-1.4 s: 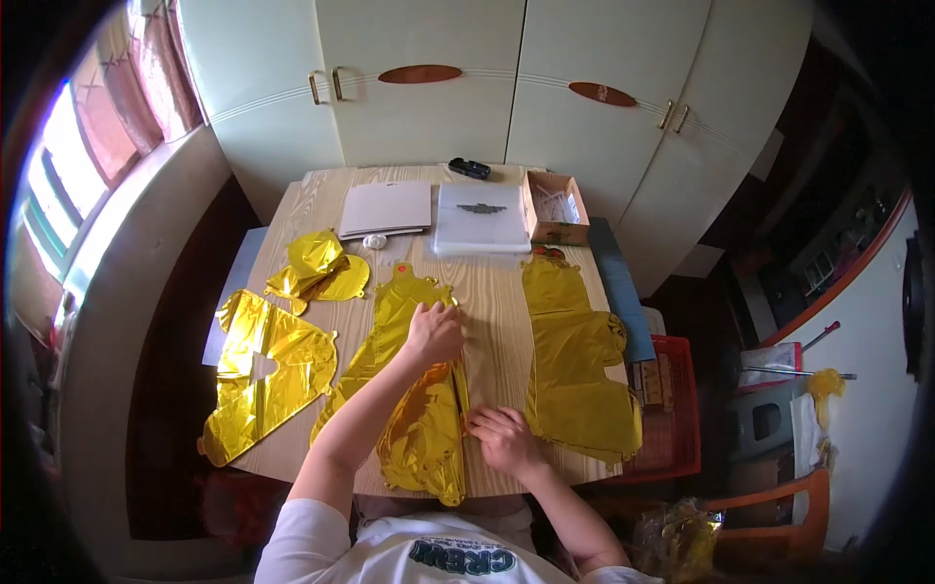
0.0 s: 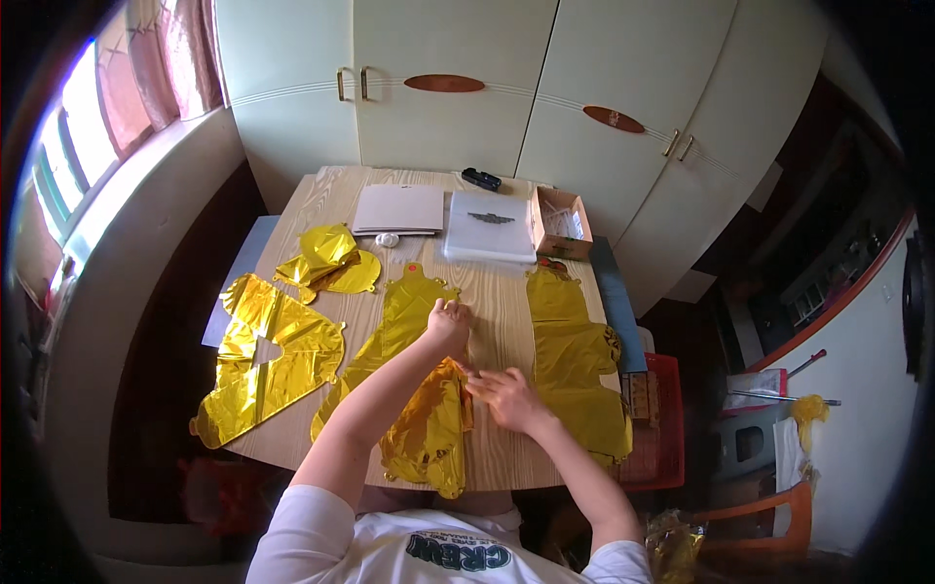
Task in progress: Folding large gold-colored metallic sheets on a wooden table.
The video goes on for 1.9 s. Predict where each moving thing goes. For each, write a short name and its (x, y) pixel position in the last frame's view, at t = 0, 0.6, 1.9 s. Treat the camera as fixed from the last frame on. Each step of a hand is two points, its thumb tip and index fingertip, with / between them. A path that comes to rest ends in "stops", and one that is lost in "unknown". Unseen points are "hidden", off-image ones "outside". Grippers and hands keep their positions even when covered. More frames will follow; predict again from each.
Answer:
left hand: (464, 376)/(463, 319) (466, 372)/(465, 315) (406, 378)/(401, 346)
right hand: (491, 404)/(470, 392) (493, 428)/(471, 423) (498, 424)/(481, 413)

